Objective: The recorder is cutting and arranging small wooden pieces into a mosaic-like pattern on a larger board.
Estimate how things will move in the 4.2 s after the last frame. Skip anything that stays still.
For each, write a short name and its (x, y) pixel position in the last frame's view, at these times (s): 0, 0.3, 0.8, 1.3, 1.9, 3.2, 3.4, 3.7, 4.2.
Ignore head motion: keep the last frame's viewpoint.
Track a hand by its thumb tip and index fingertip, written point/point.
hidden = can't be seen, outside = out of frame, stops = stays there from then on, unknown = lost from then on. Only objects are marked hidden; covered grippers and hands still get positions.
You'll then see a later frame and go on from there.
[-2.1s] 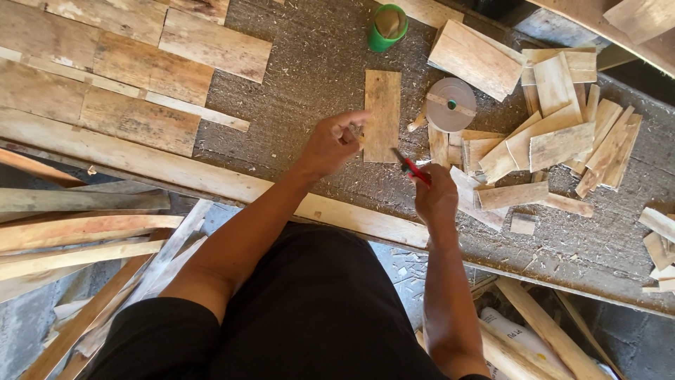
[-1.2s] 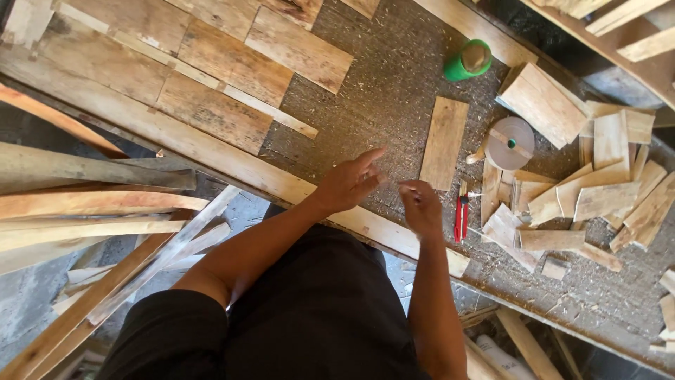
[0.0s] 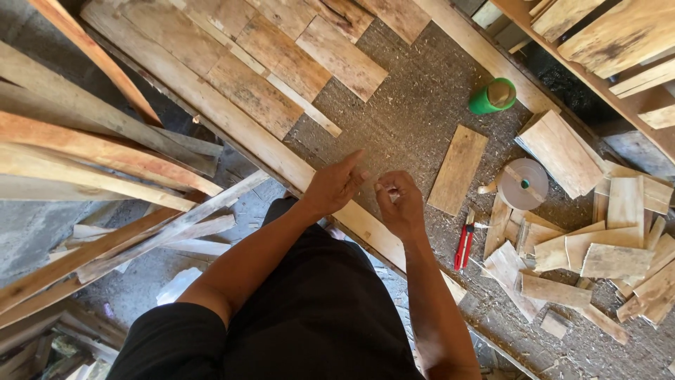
small piece of brown tape: (386, 190) (379, 130) (367, 10) outside outside outside stops
left hand: (367, 174)/(362, 150) (324, 121)/(317, 102) (258, 101)/(242, 76) (257, 102)/(245, 81) (253, 94)/(242, 79) (248, 87)/(240, 75) stops
right hand: (378, 185)/(379, 186) (389, 138)/(391, 137) (381, 26)/(380, 29) outside outside outside outside outside outside

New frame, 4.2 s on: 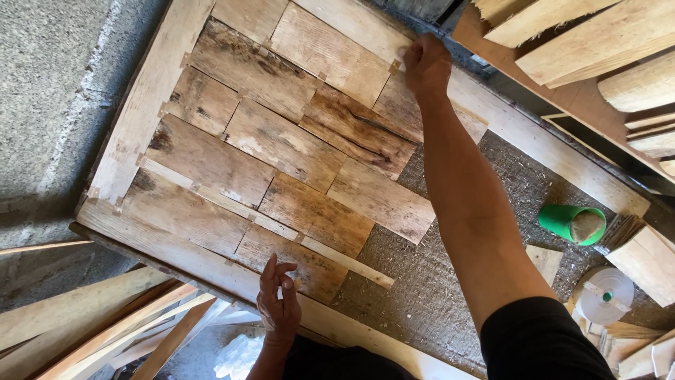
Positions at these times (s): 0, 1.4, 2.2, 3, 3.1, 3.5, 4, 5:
small piece of brown tape: hidden (352, 292) (365, 271) (369, 242) (375, 230) (378, 217) (380, 220) (347, 167)
left hand: (286, 277)/(272, 254) (318, 324)/(314, 246) (341, 254)/(326, 223) (350, 202)/(333, 163) stops
right hand: (406, 49)/(413, 56) (358, 280)/(355, 275) (374, 273)/(372, 273) (379, 243)/(379, 244) (377, 228)/(377, 229) (384, 213)/(384, 210) (387, 216)/(386, 213) (351, 164)/(350, 172)

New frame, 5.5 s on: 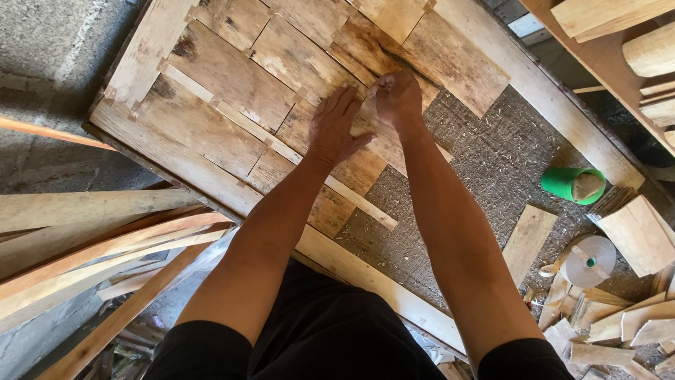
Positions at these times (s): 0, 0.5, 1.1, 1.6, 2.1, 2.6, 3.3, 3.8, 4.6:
left hand: (374, 136)/(358, 96) (373, 136)/(361, 95) (371, 133)/(361, 91) (370, 134)/(359, 90) (370, 133)/(359, 90) (370, 135)/(358, 91) (370, 137)/(354, 98) (371, 139)/(360, 86) (363, 133)/(358, 76)
right hand: (380, 89)/(373, 93) (374, 86)/(374, 91) (374, 86)/(373, 90) (380, 87)/(372, 88) (385, 86)/(376, 76) (386, 113)/(369, 87) (383, 125)/(373, 88) (395, 152)/(379, 126) (419, 290)/(413, 274)

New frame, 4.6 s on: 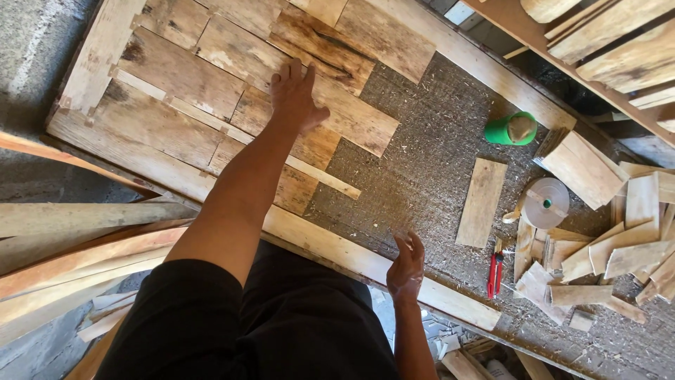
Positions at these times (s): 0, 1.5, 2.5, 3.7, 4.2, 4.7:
orange-tan rectangular wood piece: (583, 169) (583, 169) (583, 169) (583, 169) (583, 169) (562, 164)
left hand: (322, 113)/(308, 63) (376, 259)/(357, 222) (401, 280)/(414, 242) (419, 269)/(421, 230) (415, 258)/(421, 225) (416, 253)/(423, 220)
right hand: (405, 253)/(396, 239) (430, 309)/(439, 296) (405, 340)/(419, 330) (537, 233)/(567, 215) (548, 195)/(589, 164) (558, 191)/(592, 159)

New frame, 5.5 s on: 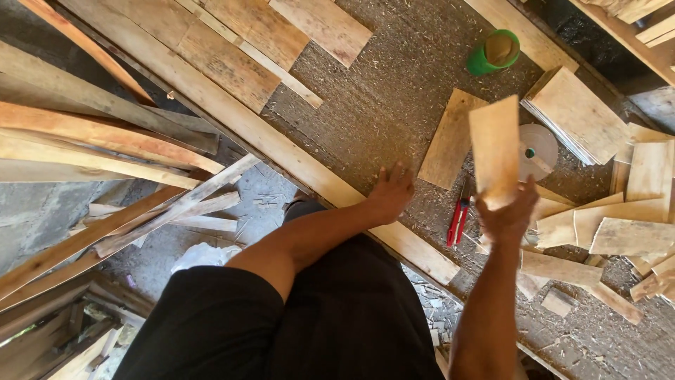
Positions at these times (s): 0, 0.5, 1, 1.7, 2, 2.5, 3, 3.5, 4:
orange-tan rectangular wood piece: (496, 151) (350, 101) (318, 75) (316, 68) stops
left hand: (400, 210)/(409, 185) (329, 142)/(320, 144) (284, 91)/(289, 72) (292, 93)/(298, 83) (295, 92)/(298, 84) (293, 90)/(294, 83) (293, 86)/(291, 92) (309, 81)/(303, 65) (316, 79)/(311, 56)
right hand: (477, 192)/(534, 168) (381, 155)/(413, 119) (364, 136)/(383, 93) (366, 132)/(375, 92) (364, 135)/(374, 94) stops

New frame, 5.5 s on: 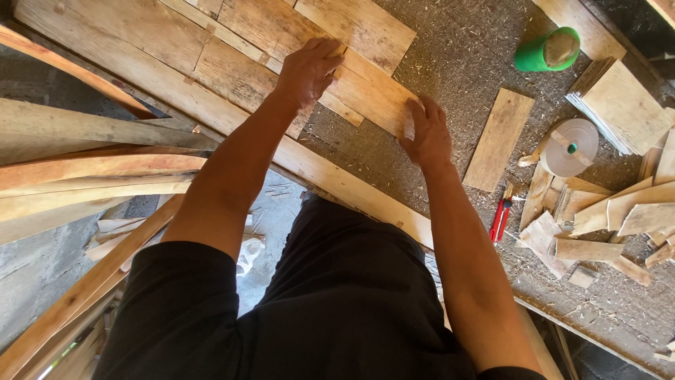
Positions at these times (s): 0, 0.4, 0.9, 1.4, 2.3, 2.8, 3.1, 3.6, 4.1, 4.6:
red utility knife: (501, 216) (501, 216) (501, 216) (501, 216) (502, 236) (466, 151) (459, 134) (457, 131) (455, 124) (457, 123)
orange-tan rectangular wood piece: (372, 93) (371, 99) (430, 139) (431, 153) stops
left hand: (335, 78)/(341, 58) (326, 61)/(341, 53) (396, 144)/(388, 131) (410, 172)/(408, 158) (427, 190)/(452, 145) stops
right hand: (402, 141)/(411, 100) (402, 146)/(417, 101) (431, 189)/(418, 167) (471, 235)/(488, 229) (489, 242)/(506, 242) (463, 168)/(479, 141) (455, 150)/(472, 126) (452, 149)/(470, 125) (445, 146)/(464, 119) (451, 149)/(468, 123)

